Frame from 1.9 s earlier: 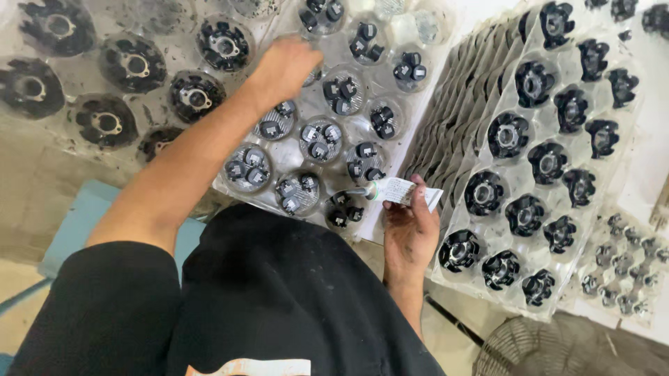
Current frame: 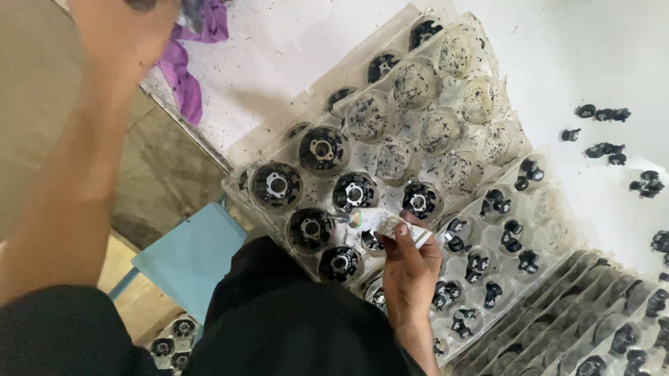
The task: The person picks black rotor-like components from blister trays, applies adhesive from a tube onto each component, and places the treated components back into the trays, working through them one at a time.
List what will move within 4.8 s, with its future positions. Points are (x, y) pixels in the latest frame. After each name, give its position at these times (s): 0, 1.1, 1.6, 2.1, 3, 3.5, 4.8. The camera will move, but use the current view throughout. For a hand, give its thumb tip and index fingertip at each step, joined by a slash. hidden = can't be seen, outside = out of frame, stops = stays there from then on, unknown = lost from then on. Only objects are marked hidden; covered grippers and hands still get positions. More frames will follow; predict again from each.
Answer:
white adhesive tube with green collar: (385, 223) (449, 295) (433, 310) (427, 322) (430, 332) (434, 340) (442, 357)
stained grey and white rag: hidden (432, 239) (460, 308) (464, 314) (462, 322) (464, 326) (454, 329)
right hand: (406, 228)/(406, 219) (455, 308)/(463, 298) (426, 329)/(427, 320) (421, 337)/(414, 338) (425, 345)/(417, 340) (426, 352)/(416, 350) (448, 365)/(428, 359)

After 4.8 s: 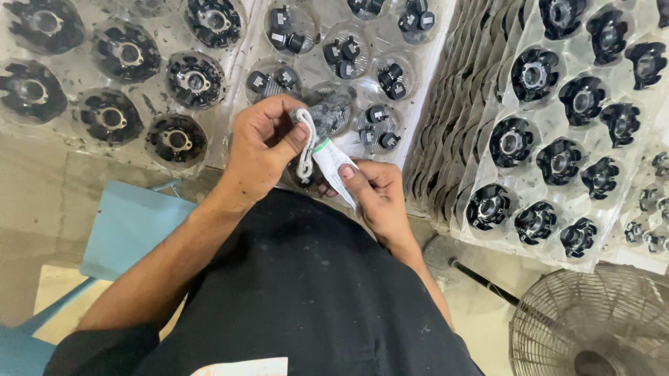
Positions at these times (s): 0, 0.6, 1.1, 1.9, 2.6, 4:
white adhesive tube with green collar: (334, 167) (333, 167) (333, 169) (341, 170) (346, 174) (387, 155)
stained grey and white rag: (316, 124) (323, 128) (328, 130) (325, 124) (340, 124) (328, 131)
left hand: (309, 127)/(308, 120) (320, 137)/(316, 127) (323, 140)/(321, 128) (322, 130)/(321, 122) (336, 139)/(334, 129) (329, 145)/(320, 142)
right hand: (342, 170)/(324, 180) (324, 177)/(320, 180) (327, 178)/(319, 182) (341, 186)/(337, 197) (343, 174)/(333, 187) (369, 148)/(383, 141)

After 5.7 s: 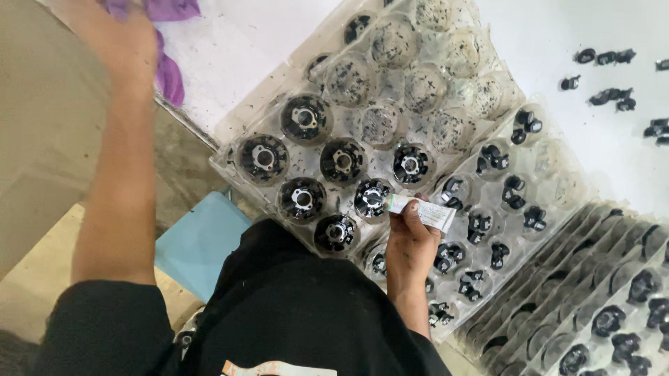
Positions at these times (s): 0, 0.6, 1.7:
white adhesive tube with green collar: (416, 210) (444, 269) outside
right hand: (416, 206)/(419, 197) (449, 268)/(452, 259) outside

